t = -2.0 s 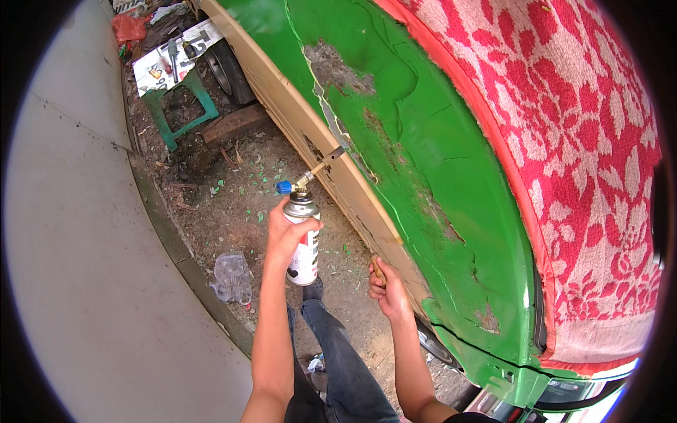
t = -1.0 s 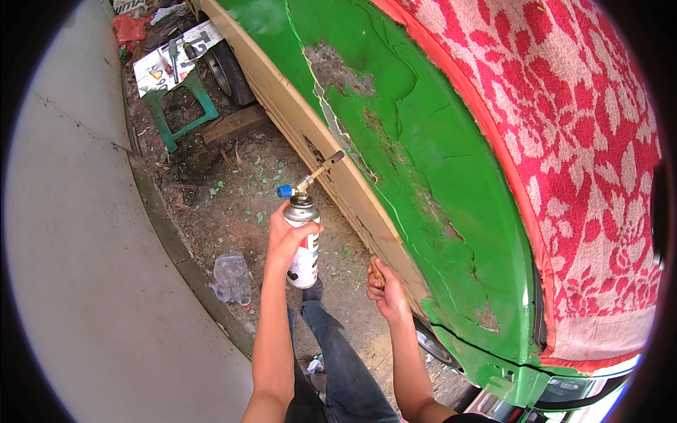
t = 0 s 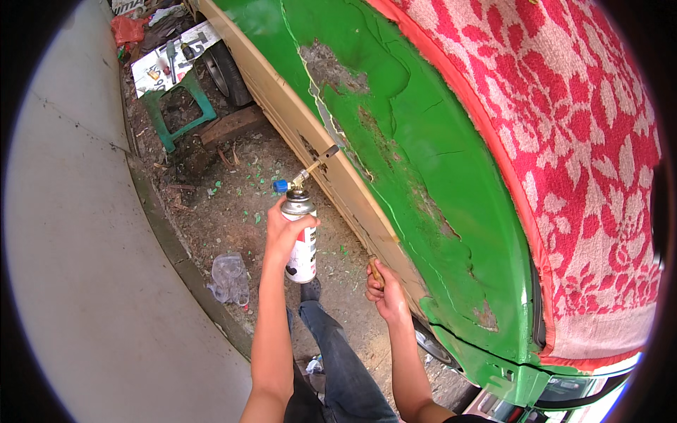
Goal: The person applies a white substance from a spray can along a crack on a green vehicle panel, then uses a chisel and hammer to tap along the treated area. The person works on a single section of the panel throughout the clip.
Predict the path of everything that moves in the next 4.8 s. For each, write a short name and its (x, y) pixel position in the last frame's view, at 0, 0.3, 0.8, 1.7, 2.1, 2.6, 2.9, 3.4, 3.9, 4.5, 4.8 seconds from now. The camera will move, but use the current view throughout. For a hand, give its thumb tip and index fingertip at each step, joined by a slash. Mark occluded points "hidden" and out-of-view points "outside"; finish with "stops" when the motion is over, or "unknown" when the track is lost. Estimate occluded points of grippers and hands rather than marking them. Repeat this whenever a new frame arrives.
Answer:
white gas can with torch nozzle: (300, 231) (298, 228) (296, 229) (300, 239) (302, 238) (304, 239) (305, 241) (307, 244) (309, 246) (311, 248) (311, 252)
left hand: (313, 221)/(307, 204) (312, 218)/(303, 202) (310, 219)/(301, 201) (315, 229)/(305, 213) (317, 228)/(308, 212) (320, 230)/(309, 213) (321, 232)/(310, 215) (323, 236)/(312, 220) (324, 238)/(314, 222) (327, 241)/(316, 225) (327, 243)/(317, 226)

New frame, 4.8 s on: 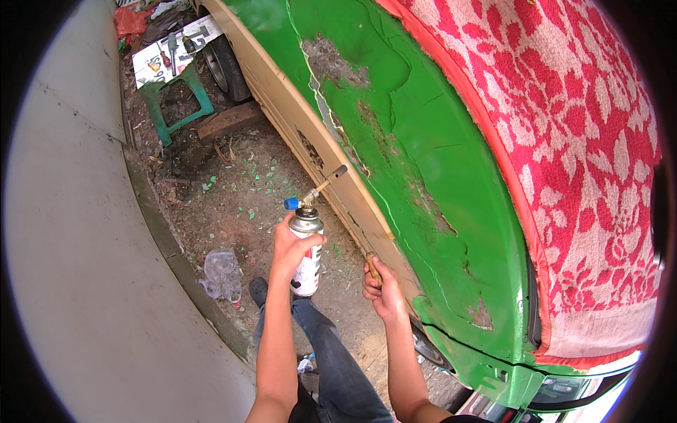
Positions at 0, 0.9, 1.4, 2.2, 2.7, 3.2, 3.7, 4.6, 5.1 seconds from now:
white gas can with torch nozzle: (307, 246) (312, 251) (315, 254) (314, 255) (312, 250) (307, 245) (304, 241) (297, 231) (295, 226)
wooden-handled scraper: (369, 260) (373, 258) (374, 258) (375, 258) (373, 257) (368, 257) (367, 254) (363, 248) (362, 246)
left hand: (322, 238)/(313, 221) (329, 244)/(319, 227) (331, 247)/(321, 229) (330, 248)/(320, 230) (328, 244)/(318, 226) (323, 238)/(313, 222) (321, 234)/(311, 217) (313, 224)/(304, 207) (311, 219)/(302, 203)

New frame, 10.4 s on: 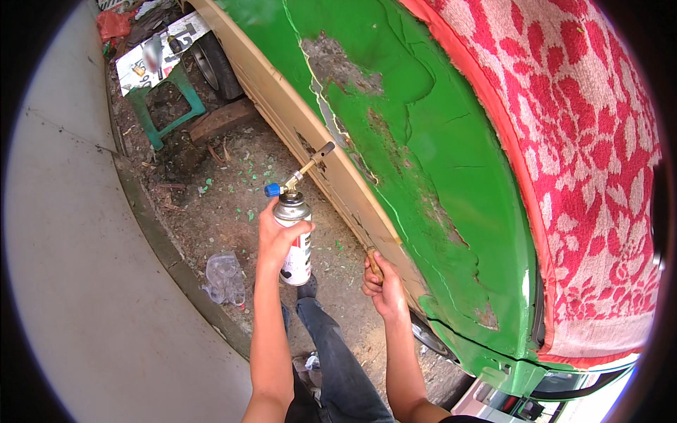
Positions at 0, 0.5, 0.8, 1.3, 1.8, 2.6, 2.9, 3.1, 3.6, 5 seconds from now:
white gas can with torch nozzle: (294, 234) (299, 241) (303, 245) (309, 253) (294, 275) (242, 389) (242, 377) (240, 374) (188, 360) (118, 108)
wooden-handled scraper: (370, 255) (371, 258) (373, 260) (380, 264) (389, 265) (339, 356) (350, 315) (375, 301) (328, 299) (145, 60)
left hand: (310, 226)/(301, 207) (314, 232)/(304, 213) (319, 238)/(309, 218) (324, 245)/(314, 225) (316, 263)/(295, 244) (265, 333)/(246, 322) (270, 323)/(250, 311) (273, 320)/(254, 306) (217, 319)/(171, 305) (118, 96)/(113, 108)
right hand: (378, 252)/(368, 265) (378, 254)/(368, 267) (381, 257)/(371, 270) (385, 260)/(376, 271) (387, 263)/(381, 278) (315, 343)/(338, 323) (316, 309)/(325, 316) (325, 283)/(329, 313) (291, 284)/(310, 304) (152, 75)/(159, 72)

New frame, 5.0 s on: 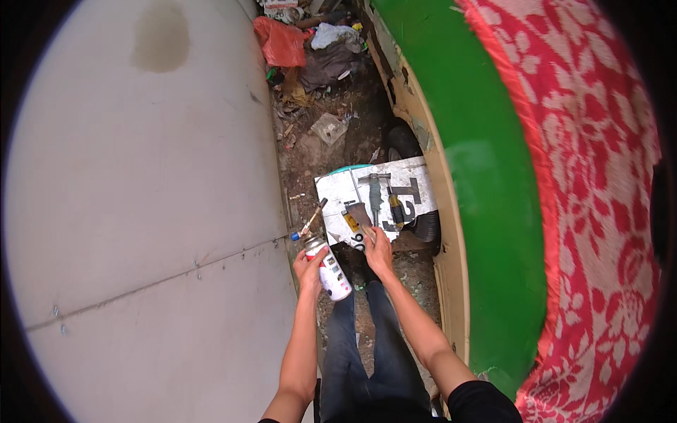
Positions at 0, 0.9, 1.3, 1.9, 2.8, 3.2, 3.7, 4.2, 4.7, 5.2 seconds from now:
white gas can with torch nozzle: (326, 264) (339, 226) (338, 220) stops
wooden-handled scraper: (364, 224) (351, 203) stops
claw hammer with gray-wrapped neck: (376, 200) (376, 200) (376, 196) (401, 208) (416, 233) (430, 256) (440, 358) (448, 408) outside outside
red-handled screwdriver: (361, 205) (361, 205) (361, 205) (360, 205) (375, 204) (356, 219) (341, 343) (377, 409) outside outside
left hand: (325, 248)/(312, 244) (337, 213)/(320, 210) (334, 213)/(323, 202) (373, 219)/(364, 210) (376, 217)/(369, 210) (359, 231)/(355, 224) (331, 358)/(353, 337) (391, 419)/(393, 411) outside outside/(433, 420)
right hand: (365, 236)/(371, 228) (370, 225)/(375, 215) (371, 199)/(383, 192) (390, 192)/(397, 205) (406, 216)/(407, 229) (415, 240)/(417, 242) (433, 335)/(431, 335) (447, 390)/(445, 391) outside outside

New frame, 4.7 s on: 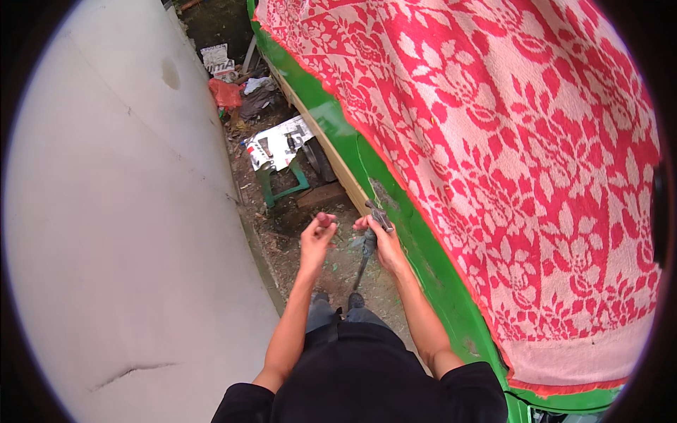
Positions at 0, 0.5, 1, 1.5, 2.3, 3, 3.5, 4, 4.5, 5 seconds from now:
claw hammer with gray-wrapped neck: (369, 241) (339, 245) (302, 248) (290, 249) (307, 276) (367, 301) (380, 285) (377, 292) (405, 319) (414, 320)
red-handled screwdriver: (323, 220) (323, 221) (361, 235) (355, 238) (376, 280) (378, 294) (369, 255) (356, 258) (345, 260) (373, 271)
left hand: (333, 224)/(333, 217) (329, 227)/(330, 218) (316, 230)/(324, 229) (305, 230)/(305, 238) (323, 252)/(315, 270) (374, 285)/(379, 277) (379, 281)/(387, 271) (360, 279)/(369, 269) (351, 266)/(352, 258) (383, 275)/(382, 267)
right hand: (370, 218)/(364, 222) (331, 233)/(331, 220) (351, 245)/(353, 240) (343, 243)/(351, 249) (360, 278)/(366, 272) (364, 308)/(370, 274) (369, 292)/(393, 260) (371, 285)/(372, 267) (401, 302)/(400, 300) (408, 310)/(408, 311)

